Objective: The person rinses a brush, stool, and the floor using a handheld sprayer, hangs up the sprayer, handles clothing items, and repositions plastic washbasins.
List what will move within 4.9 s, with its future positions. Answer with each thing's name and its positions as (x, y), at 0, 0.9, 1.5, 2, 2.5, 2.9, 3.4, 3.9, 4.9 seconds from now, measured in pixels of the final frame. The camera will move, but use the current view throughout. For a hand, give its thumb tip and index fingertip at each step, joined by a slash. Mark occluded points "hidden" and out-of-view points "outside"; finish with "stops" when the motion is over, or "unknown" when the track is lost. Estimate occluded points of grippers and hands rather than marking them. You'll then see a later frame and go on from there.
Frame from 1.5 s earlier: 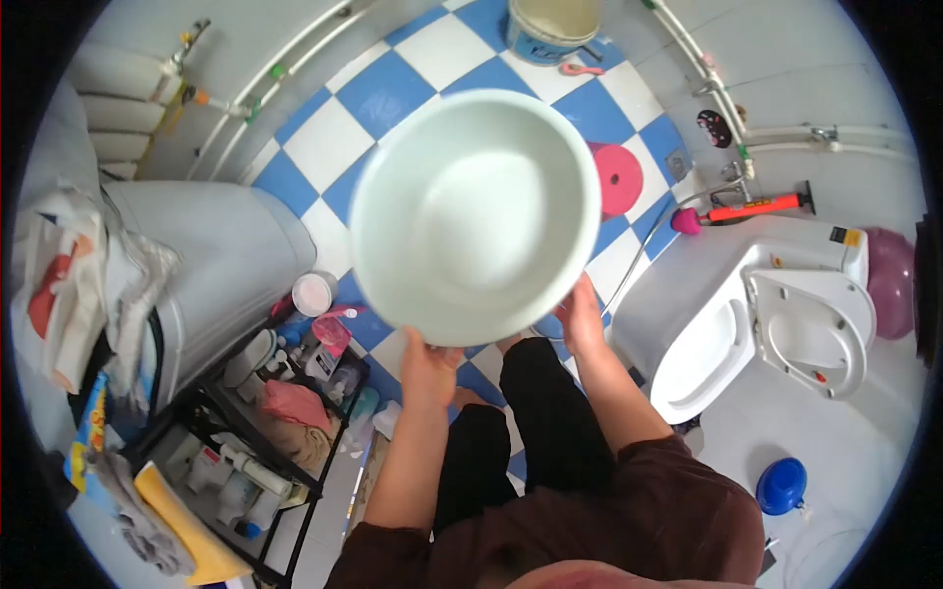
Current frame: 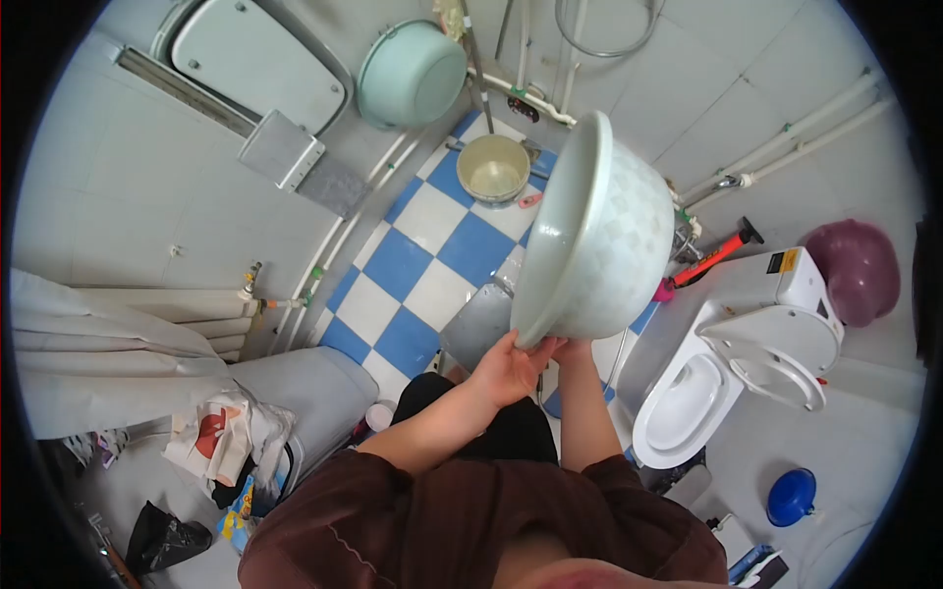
large pale green plastic washbasin: (594, 236) (495, 109) (469, 78) (451, 91) (415, 86) stops
black handheld sprayer with hose: hidden hidden hidden hidden (542, 374) (542, 374) (542, 374) (542, 374) (428, 403)
left hand: (522, 328)/(550, 328) (368, 124)/(366, 130) (369, 106)/(375, 115) (360, 115)/(360, 119) (399, 180)/(400, 181) (450, 295)/(450, 294) (489, 345)/(491, 345) (482, 371)/(488, 371) (394, 371)/(400, 362)
right hand: (578, 301)/(556, 292) (509, 146)/(504, 148) (497, 90)/(497, 95) (473, 123)/(476, 129) (501, 258)/(495, 261) (587, 364)/(582, 365) (589, 423)/(585, 424) (547, 396)/(551, 393) (430, 413)/(437, 410)

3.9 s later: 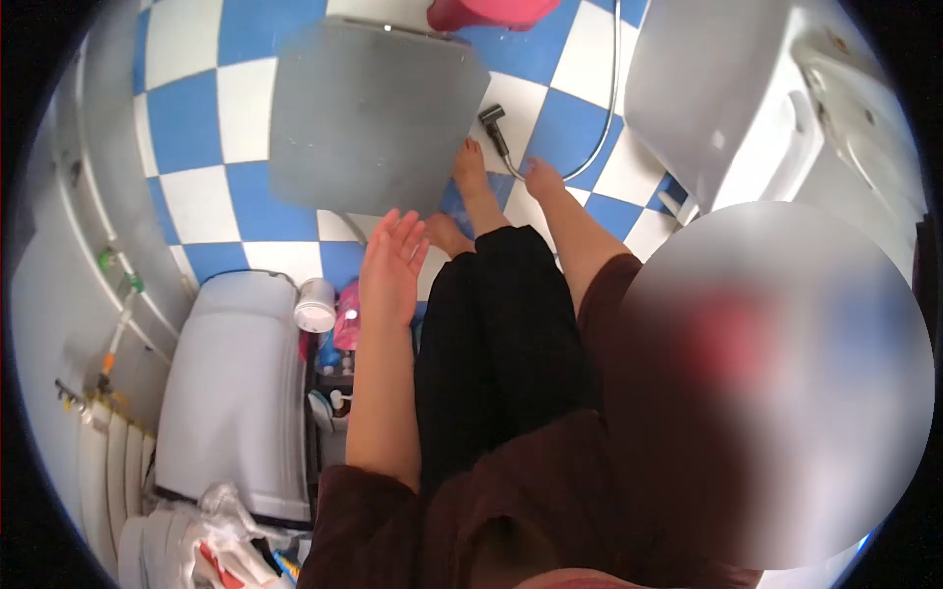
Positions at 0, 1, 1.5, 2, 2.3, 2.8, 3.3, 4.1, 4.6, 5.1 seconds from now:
pale green scrub brush with yellow and black bristles: (351, 225) (351, 225) (351, 225) (351, 225) (351, 225) (351, 225) (351, 225) (351, 225) (320, 223) (247, 259)
black handheld sprayer with hose: (495, 130) (318, 422) (296, 462) (213, 449) (208, 444) (211, 440) (175, 446) (160, 391) (140, 353) (143, 311)
left hand: (380, 231)/(394, 212) (237, 362)/(230, 344) (211, 369)/(209, 363) (268, 406)/(268, 406) (274, 420)/(272, 405) (289, 426)/(284, 401) (299, 433)/(292, 409) (330, 382)/(329, 364) (345, 237)/(341, 236) (267, 265)/(273, 261)
right hand: (525, 168)/(530, 158) (338, 447)/(343, 429) (314, 486)/(314, 474) (230, 472)/(238, 456) (225, 467)/(232, 450) (224, 458)/(223, 442) (189, 471)/(192, 448) (182, 421)/(198, 404) (156, 394)/(174, 359) (150, 343)/(168, 325)

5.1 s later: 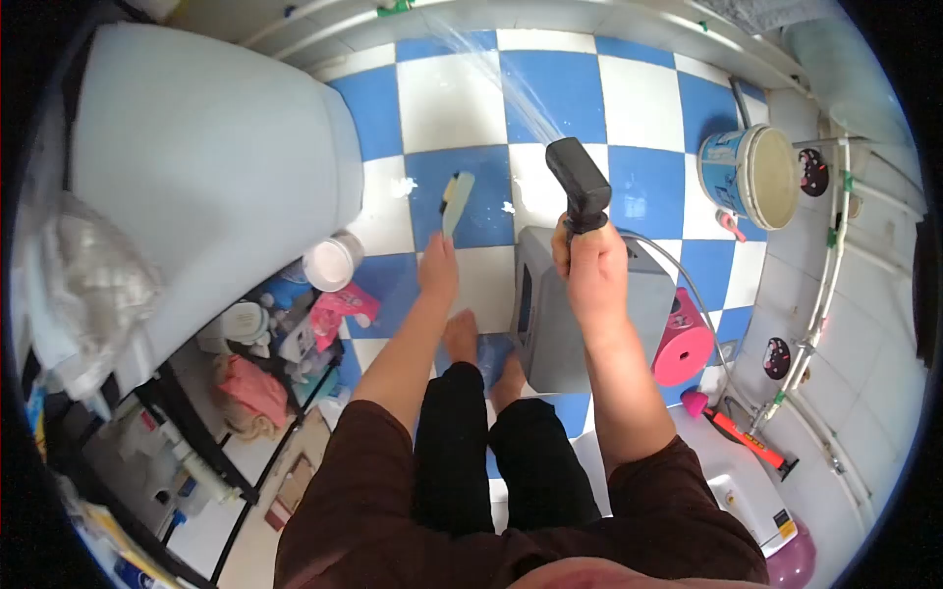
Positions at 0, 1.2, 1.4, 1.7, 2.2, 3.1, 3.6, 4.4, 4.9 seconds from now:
pale green scrub brush with yellow and black bristles: (452, 214) outside (397, 17) (495, 14) (511, 12) (374, 34) (391, 197) (380, 219) (384, 219)
black handheld sprayer with hose: (581, 186) (544, 105) (558, 98) (593, 91) (607, 86) (463, 19) (406, 51) (369, 62) (374, 109)
left hand: (446, 240)/(445, 242) (401, 17)/(399, 16) (383, 38)/(377, 42) (503, 31)/(509, 44) (514, 7)/(531, 19) (373, 23)/(377, 37) (392, 216)/(415, 212) (384, 234)/(405, 231) (387, 237)/(410, 236)
right hand: (578, 221)/(561, 233) (546, 120)/(537, 142) (561, 117)/(542, 136) (593, 111)/(568, 129) (606, 104)/(582, 121) (462, 33)/(467, 64) (406, 69)/(422, 94) (372, 72)/(372, 103) (377, 123)/(402, 127)

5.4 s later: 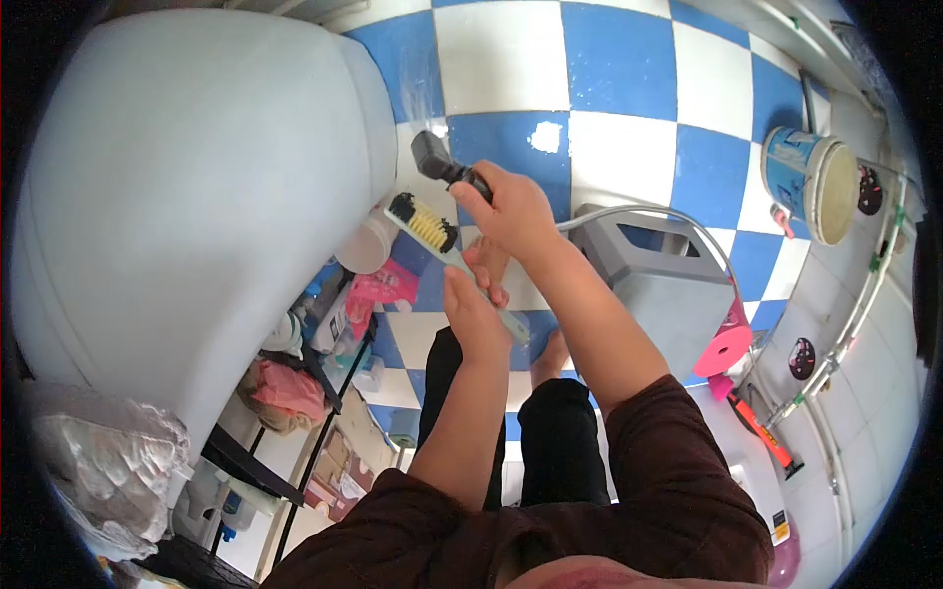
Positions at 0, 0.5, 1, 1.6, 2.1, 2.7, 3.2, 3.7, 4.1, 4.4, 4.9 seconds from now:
pale green scrub brush with yellow and black bristles: (451, 256) (444, 294) (437, 317) (427, 234) (419, 203) (472, 173) (490, 260) (500, 269) (459, 363) (431, 376) (426, 380)
black handheld sprayer with hose: (445, 163) (465, 230) (462, 301) (489, 280) (482, 270) (478, 229) (650, 83) (586, 264) (534, 411) (502, 407) (474, 385)
left hand: (447, 265)/(472, 255) (439, 299)/(463, 286) (427, 319)/(452, 307) (441, 246)/(426, 232) (437, 228)/(428, 213) (488, 218)/(473, 197) (503, 275)/(487, 254) (506, 296)/(505, 289) (473, 382)/(474, 380) (443, 389)/(443, 388) (437, 391)/(439, 395)
right hand: (454, 192)/(478, 190) (475, 257)/(492, 257) (476, 324)/(481, 301) (498, 309)/(508, 290) (488, 298)/(497, 280) (482, 252)/(506, 252) (641, 109)/(649, 133) (595, 292)/(616, 294) (538, 435)/(563, 422) (508, 431)/(524, 426) (477, 401)/(482, 409)

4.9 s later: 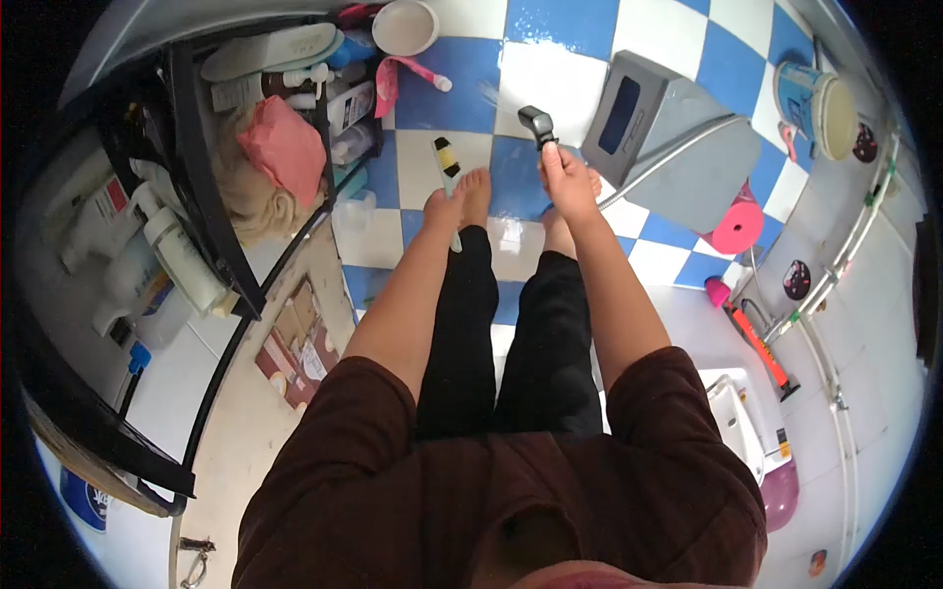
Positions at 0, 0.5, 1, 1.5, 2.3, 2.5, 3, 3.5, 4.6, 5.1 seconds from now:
pale green scrub brush with yellow and black bristles: (448, 177) (394, 250) (381, 314) (329, 342) (338, 354) (337, 356) (348, 370) (382, 372) (458, 357) (488, 355)
black handheld sprayer with hose: (541, 128) (476, 261) (532, 388) (397, 413) (379, 403) (373, 406) (406, 403) (455, 399) (501, 372) (502, 389)
left hand: (459, 191)/(458, 199) (405, 260)/(405, 268) (394, 329)/(395, 328) (341, 357)/(343, 354) (348, 364)/(349, 362) (347, 366)/(348, 363) (357, 379)/(358, 375) (390, 382)/(389, 380) (454, 369)/(455, 367) (479, 367)/(478, 365)
right hand: (544, 143)/(540, 170) (482, 285)/(499, 283) (528, 405)/(541, 398) (402, 428)/(419, 418) (382, 416)/(397, 407) (379, 418)/(394, 407) (406, 417)/(422, 410) (453, 410)/(464, 406) (498, 380)/(486, 384) (497, 398)/(489, 398)

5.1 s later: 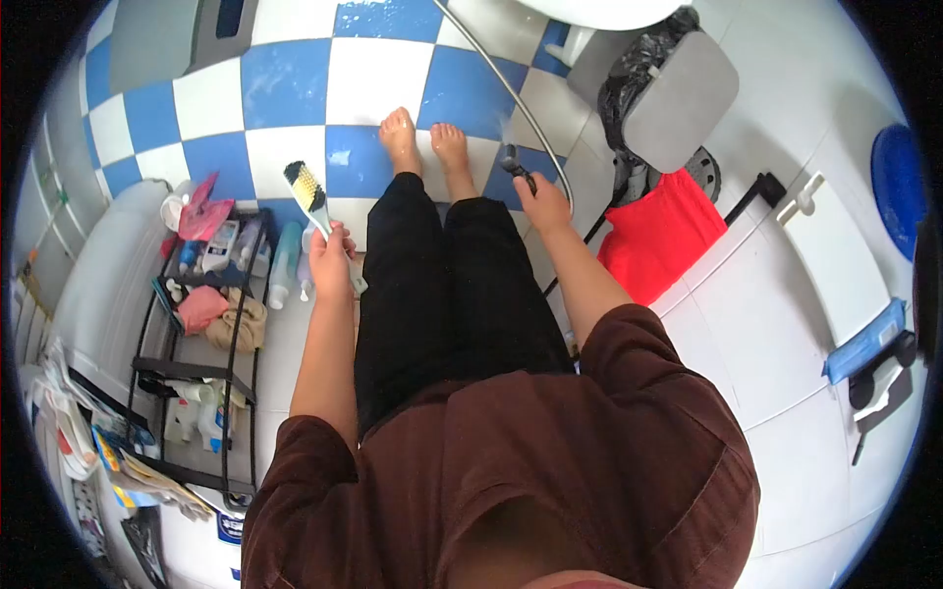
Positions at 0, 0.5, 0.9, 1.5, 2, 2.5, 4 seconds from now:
pale green scrub brush with yellow and black bristles: (317, 214) (327, 194) (312, 198) (322, 202) (321, 212) (308, 232) (234, 287)
black handheld sprayer with hose: (514, 163) (523, 133) (547, 131) (551, 145) (507, 151) (423, 127) (309, 223)
left hand: (338, 226)/(338, 225) (346, 206)/(348, 205) (333, 207)/(335, 207) (344, 212)/(345, 212) (342, 221)/(343, 221) (328, 238)/(330, 237) (248, 284)/(249, 282)
right hand: (519, 179)/(530, 186) (529, 143)/(512, 164) (560, 139)/(528, 149) (561, 147)/(538, 153) (522, 154)/(498, 164) (435, 138)/(429, 160) (319, 236)/(331, 208)

